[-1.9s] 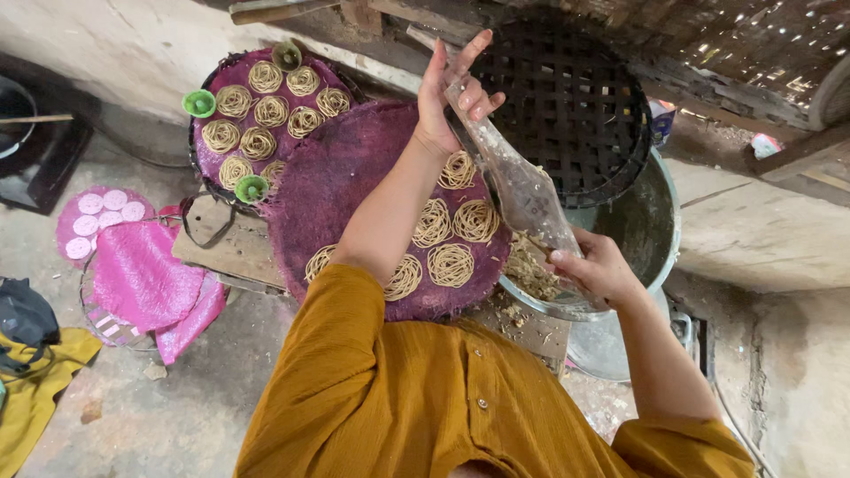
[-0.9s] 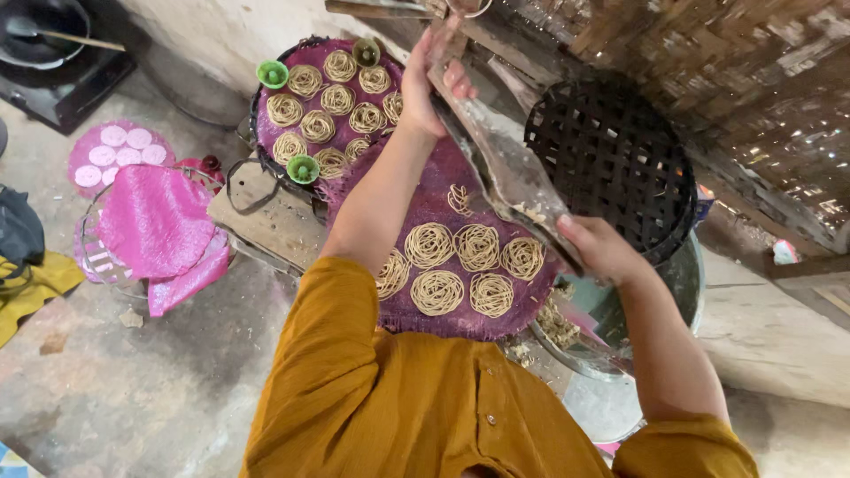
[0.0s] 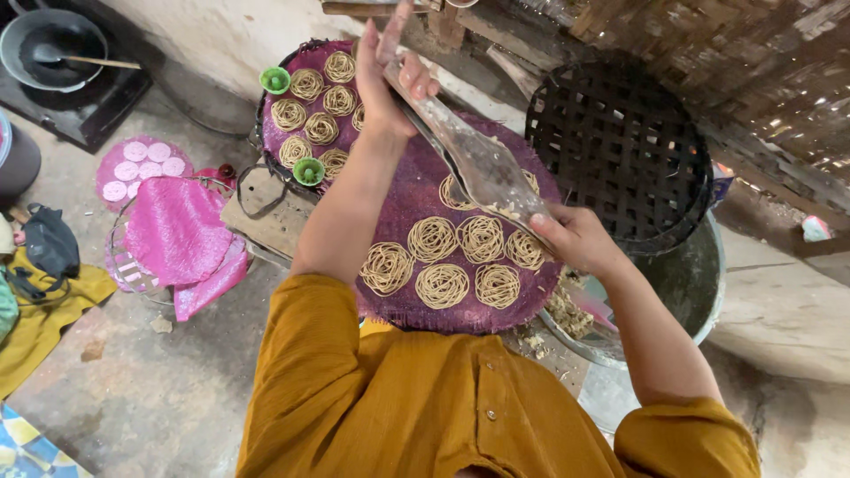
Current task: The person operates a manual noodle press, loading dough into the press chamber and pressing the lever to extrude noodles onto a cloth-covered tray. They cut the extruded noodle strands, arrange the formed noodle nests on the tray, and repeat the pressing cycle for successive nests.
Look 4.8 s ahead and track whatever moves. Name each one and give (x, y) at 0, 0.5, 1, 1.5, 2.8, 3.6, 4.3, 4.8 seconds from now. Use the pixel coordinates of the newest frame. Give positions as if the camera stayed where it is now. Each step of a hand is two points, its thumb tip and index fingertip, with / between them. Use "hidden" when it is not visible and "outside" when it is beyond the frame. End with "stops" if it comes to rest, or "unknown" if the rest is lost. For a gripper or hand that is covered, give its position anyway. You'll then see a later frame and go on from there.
noodle press barrel with flat handles: (465, 183) (515, 172) (479, 175) (448, 182) (448, 190) (456, 175) (628, 214) (648, 262)
noodle press plunger with flat handles: (486, 167) (540, 147) (503, 149) (462, 159) (462, 173) (464, 163) (662, 200) (680, 247)
left hand: (364, 16)/outside outside (379, 2)/outside (324, 37)/(380, 4) (330, 50)/(389, 52) (336, 26)/(393, 25) (409, 58)/(455, 34) (626, 267)/(628, 255)
right hand: (534, 218)/(529, 222) (598, 214)/(576, 209) (561, 193)/(535, 224) (519, 191)/(522, 222) (518, 215)/(514, 213) (506, 206)/(512, 194) (657, 287)/(623, 284) (686, 307)/(671, 286)

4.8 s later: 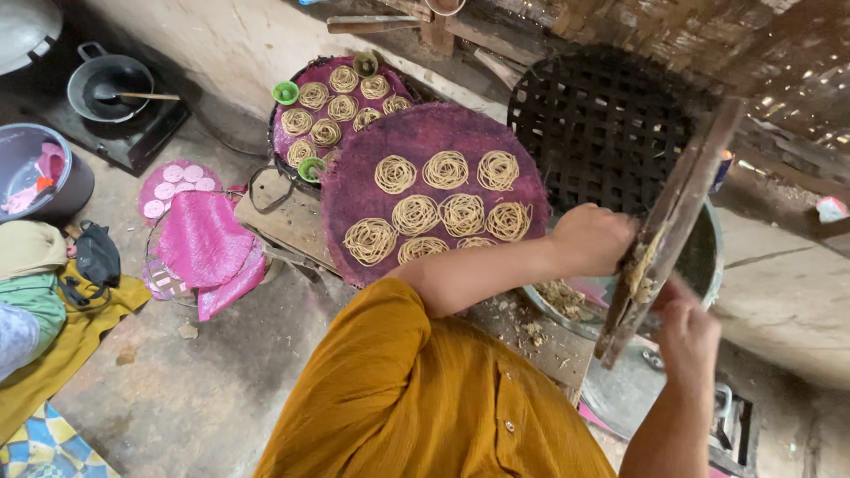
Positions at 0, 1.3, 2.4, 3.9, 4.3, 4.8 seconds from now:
noodle press barrel with flat handles: (647, 246) (617, 257) (492, 233) (537, 244) (553, 239) (537, 208)
noodle press plunger with flat handles: (677, 228) (743, 271) (559, 267) (555, 283) (527, 273) (548, 257)
wooden-handled knife: (629, 331) (629, 331) (629, 331) (687, 280) (716, 236) (724, 238)
lump of pale dough: hidden hidden hidden (622, 242) (588, 235) (654, 218)
left hand: (624, 252)/(626, 240) (629, 285)/(632, 243) (510, 234)/(531, 204) (534, 264)/(537, 229) (544, 249)/(547, 221) (527, 221)/(524, 199)
right hand: (688, 288)/(673, 271) (808, 307)/(831, 301) (603, 333)/(607, 338) (700, 299)/(685, 285) (642, 247)/(653, 231) (708, 252)/(728, 229)

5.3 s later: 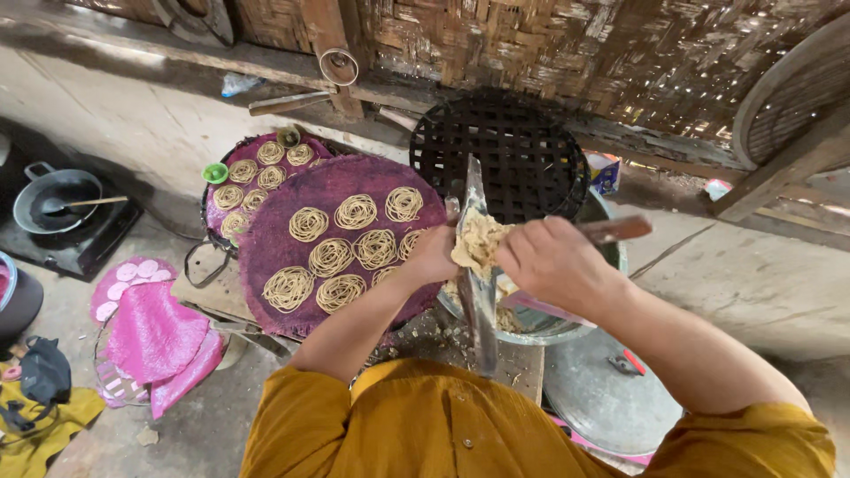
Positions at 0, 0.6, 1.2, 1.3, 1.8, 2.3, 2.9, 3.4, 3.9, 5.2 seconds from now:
noodle press barrel with flat handles: (478, 252) (483, 253) (460, 235) (473, 242) (495, 246) (493, 247) (487, 243) (465, 226) (422, 191) (384, 216)
noodle press plunger with flat handles: (483, 289) (491, 285) (497, 275) (504, 286) (522, 283) (523, 291) (507, 296) (492, 284) (485, 280) (428, 182)
wooden-handled knife: (564, 236) (600, 226) (556, 249) (533, 258) (579, 265) (584, 268) (577, 266) (577, 277) (549, 255) (546, 295)
lump of pale dough: (483, 242) (494, 242) (464, 219) (475, 229) (498, 237) (547, 229) (545, 226) (542, 247) (504, 234) (505, 251)
left hand: (473, 264)/(469, 244) (479, 262)/(471, 244) (471, 248)/(467, 224) (482, 253)/(480, 228) (491, 261)/(486, 237) (487, 258)/(481, 241) (493, 255)/(487, 232) (480, 241)/(482, 218) (447, 225)/(460, 190) (357, 182)/(386, 161)
right hand: (519, 260)/(518, 244) (561, 241)/(560, 236) (563, 267)/(565, 263) (544, 274)/(543, 275) (582, 277)/(595, 274) (583, 278)/(592, 272) (579, 273)/(587, 268) (575, 279)/(583, 273) (543, 260)/(551, 250) (535, 297)/(545, 292)

